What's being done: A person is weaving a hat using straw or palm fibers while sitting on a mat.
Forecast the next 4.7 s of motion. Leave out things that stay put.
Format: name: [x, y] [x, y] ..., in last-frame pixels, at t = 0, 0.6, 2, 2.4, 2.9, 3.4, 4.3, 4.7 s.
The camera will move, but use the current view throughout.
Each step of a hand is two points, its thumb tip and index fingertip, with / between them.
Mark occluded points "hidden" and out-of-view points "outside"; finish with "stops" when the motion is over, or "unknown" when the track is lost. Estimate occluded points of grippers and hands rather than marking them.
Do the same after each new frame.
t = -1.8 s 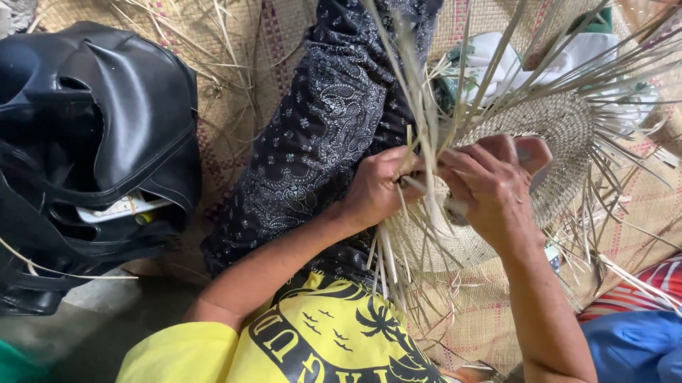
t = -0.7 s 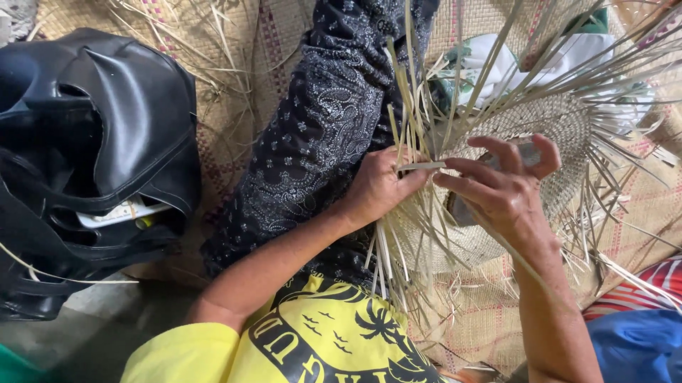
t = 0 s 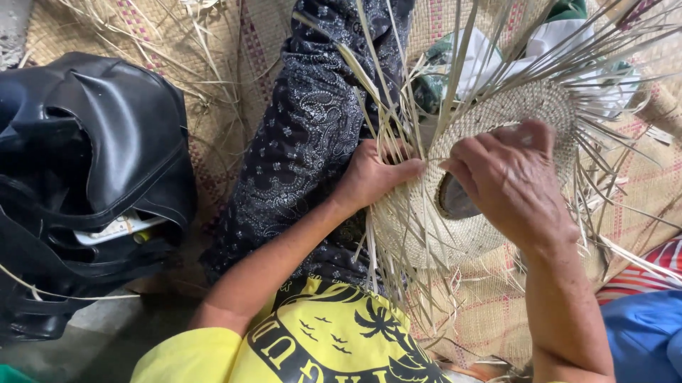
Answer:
partly woven straw hat on a wooden form: [490, 170] [490, 169] [489, 172] [475, 164] [461, 161] [436, 165] [429, 162] [435, 163]
left hand: [420, 167]/[417, 166] [424, 160]/[432, 145] [381, 138]/[380, 144] [353, 237]/[363, 220] [304, 242]/[311, 233] [307, 240]/[312, 231] [340, 199]/[340, 180] [351, 199]/[356, 189]
right hand: [441, 168]/[459, 167] [440, 201]/[446, 203] [389, 224]/[374, 218] [373, 235]/[371, 212] [546, 142]/[549, 138] [570, 115]/[566, 88] [365, 186]/[373, 191] [370, 187]/[376, 188]

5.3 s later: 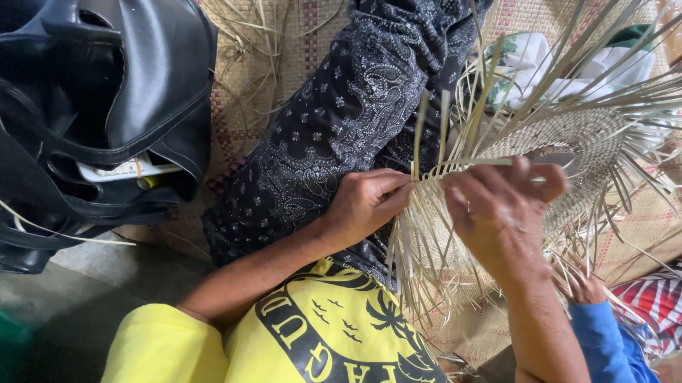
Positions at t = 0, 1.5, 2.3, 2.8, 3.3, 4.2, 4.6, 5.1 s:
partly woven straw hat on a wooden form: [517, 183] [513, 183] [520, 187] [518, 186] [521, 189] [526, 189] [525, 191] [535, 193]
left hand: [410, 191]/[416, 186] [411, 185]/[420, 186] [421, 186]/[425, 188] [417, 190]/[424, 186] [425, 191]/[416, 195] [435, 190]/[437, 187] [434, 195]/[437, 187] [449, 182]/[450, 182]
right hand: [446, 177]/[444, 182] [430, 194]/[416, 189] [442, 191]/[428, 193] [439, 191]/[427, 192] [442, 183]/[435, 167] [450, 182]/[443, 177] [457, 175]/[445, 170] [469, 193]/[454, 189]

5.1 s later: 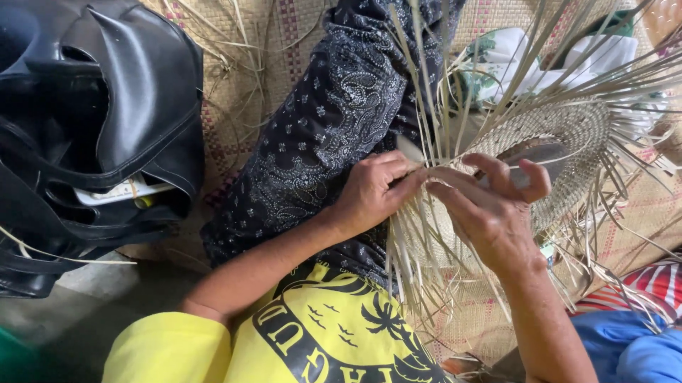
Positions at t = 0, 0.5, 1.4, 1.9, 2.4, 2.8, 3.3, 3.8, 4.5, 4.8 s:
partly woven straw hat on a wooden form: [508, 174] [512, 176] [516, 178] [527, 185] [529, 172] [538, 164] [552, 161] [578, 174] [527, 169] [509, 159]
left hand: [424, 174]/[426, 174] [431, 183]/[427, 181] [446, 169]/[429, 184] [437, 183]/[435, 178] [464, 162]/[453, 176] [481, 167]/[465, 155] [444, 154]/[471, 154] [482, 180]/[493, 167] [394, 185]/[392, 175] [384, 177]/[385, 176]
right hand: [446, 183]/[429, 180] [452, 169]/[461, 167] [438, 272]/[438, 279] [519, 276]/[533, 272] [460, 193]/[461, 175] [479, 174]/[478, 165] [476, 166]/[479, 162] [396, 242]/[384, 226] [496, 157]/[504, 160] [443, 180]/[438, 177]

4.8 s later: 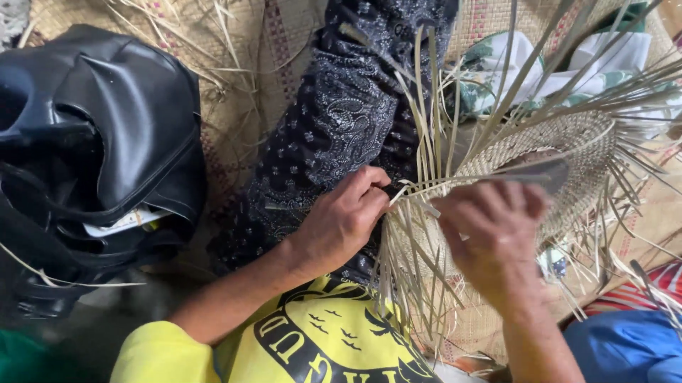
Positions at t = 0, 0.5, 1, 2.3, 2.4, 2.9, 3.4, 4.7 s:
partly woven straw hat on a wooden form: [505, 189] [487, 189] [480, 187] [469, 184] [468, 184] [479, 188] [486, 187] [495, 190]
left hand: [380, 204]/[381, 204] [375, 202]/[377, 203] [375, 202]/[378, 199] [375, 203]/[381, 199] [373, 201]/[385, 197] [387, 206]/[389, 200] [393, 195]/[397, 194] [409, 193]/[407, 192]
right hand: [439, 206]/[434, 204] [415, 205]/[424, 196] [427, 194]/[429, 197] [396, 200]/[379, 197] [398, 197]/[380, 195] [397, 187]/[389, 190] [420, 195]/[398, 196] [441, 201]/[419, 202]

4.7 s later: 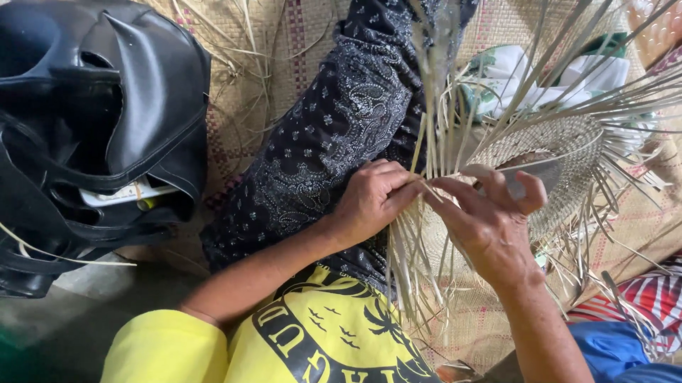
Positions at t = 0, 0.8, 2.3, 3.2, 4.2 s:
partly woven straw hat on a wooden form: [506, 187] [510, 192] [506, 191] [517, 197] [522, 195]
left hand: [422, 188]/[419, 187] [423, 187]/[410, 201] [423, 184]/[415, 192] [438, 194]/[425, 193] [450, 198]/[446, 184]
right hand: [452, 197]/[432, 196] [437, 172]/[436, 175] [442, 208]/[446, 183] [452, 189]/[441, 184] [471, 193]/[464, 196]

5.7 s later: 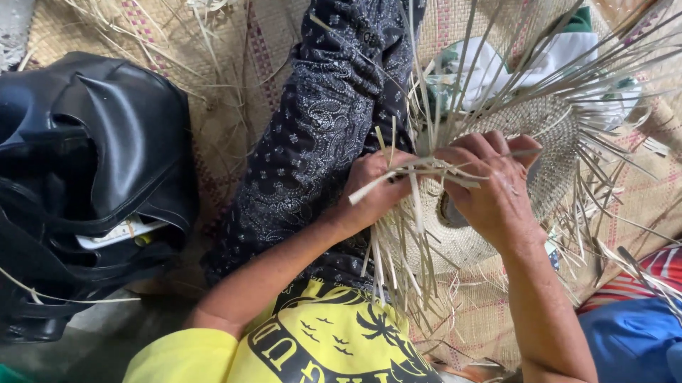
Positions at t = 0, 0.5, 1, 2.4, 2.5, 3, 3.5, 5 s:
partly woven straw hat on a wooden form: [490, 176] [490, 179] [494, 182] [496, 185] [498, 189] [519, 194] [530, 205] [517, 184]
left hand: [426, 177]/[422, 167] [418, 166]/[416, 182] [429, 178]/[413, 187] [437, 170]/[429, 167] [437, 168]/[417, 155] [434, 172]/[448, 162] [423, 187]/[435, 176] [384, 187]/[389, 182]
right hand: [442, 172]/[438, 161] [427, 196]/[431, 199] [443, 150]/[439, 145] [455, 214]/[444, 212] [454, 194]/[446, 181] [453, 182]/[452, 176] [357, 286]/[345, 271] [400, 193]/[403, 195]

